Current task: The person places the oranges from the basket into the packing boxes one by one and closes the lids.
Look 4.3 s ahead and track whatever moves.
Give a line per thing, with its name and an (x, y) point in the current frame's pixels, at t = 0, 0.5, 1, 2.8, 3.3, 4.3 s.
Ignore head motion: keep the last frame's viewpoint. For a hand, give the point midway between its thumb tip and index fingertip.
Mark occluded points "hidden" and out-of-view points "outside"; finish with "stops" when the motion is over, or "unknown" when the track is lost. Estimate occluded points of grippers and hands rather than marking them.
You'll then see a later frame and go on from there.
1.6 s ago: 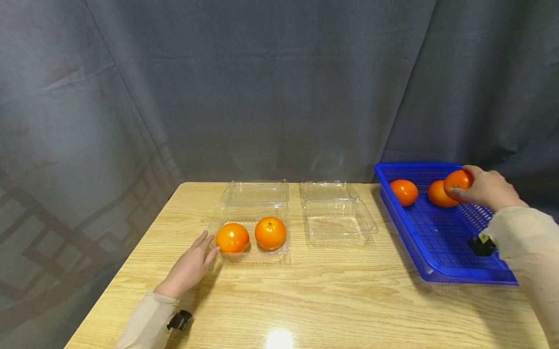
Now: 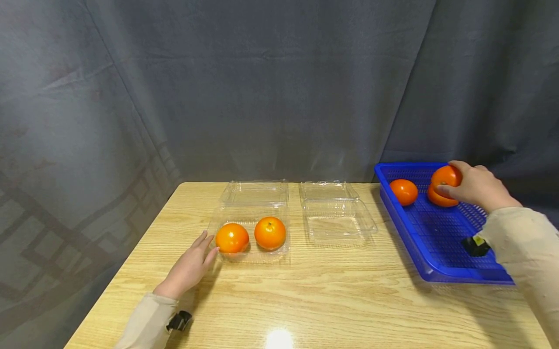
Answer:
orange: (446, 179) (440, 179) (433, 178) (410, 178) (400, 179) (387, 181)
right hand: (455, 174) (448, 174) (439, 171) (413, 175) (404, 176) (388, 177)

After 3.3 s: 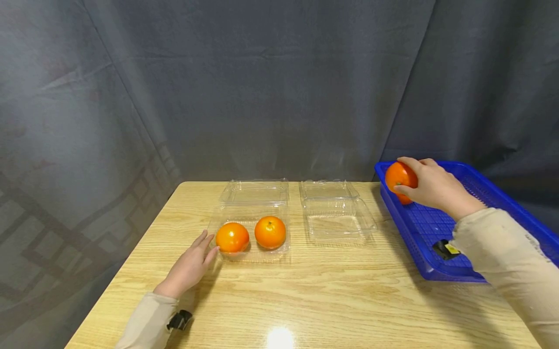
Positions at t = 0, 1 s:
orange: (401, 177) (387, 180)
right hand: (404, 175) (389, 176)

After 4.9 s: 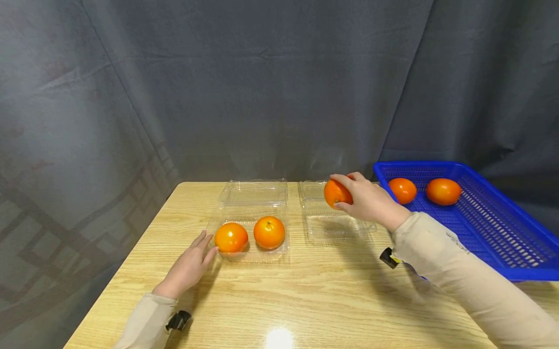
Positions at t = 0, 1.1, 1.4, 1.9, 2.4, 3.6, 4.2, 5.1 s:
orange: (339, 193) (322, 197) (319, 197) (311, 198) (304, 199) (294, 201) (287, 202) (280, 202)
right hand: (337, 192) (320, 196) (316, 197) (308, 199) (301, 199) (290, 201) (284, 203) (276, 204)

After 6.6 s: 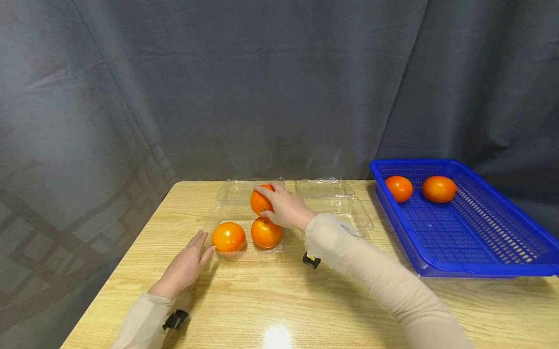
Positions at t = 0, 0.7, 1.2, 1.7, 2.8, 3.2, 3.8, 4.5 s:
orange: (263, 201) (256, 202) (253, 204) (252, 208) (246, 220) stops
right hand: (258, 201) (251, 204) (247, 206) (246, 211) (244, 216) (244, 218) (259, 202) (277, 196)

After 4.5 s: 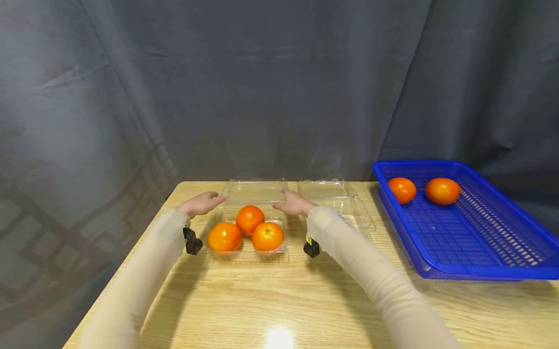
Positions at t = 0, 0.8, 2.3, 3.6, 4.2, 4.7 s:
clear plastic clamshell box: (252, 213) (251, 212) (251, 206) (252, 202) stops
left hand: (223, 195) (223, 189) (221, 187) (222, 186) (220, 182) (220, 174)
right hand: (279, 196) (280, 196) (284, 191) (287, 188) (287, 182) (286, 176)

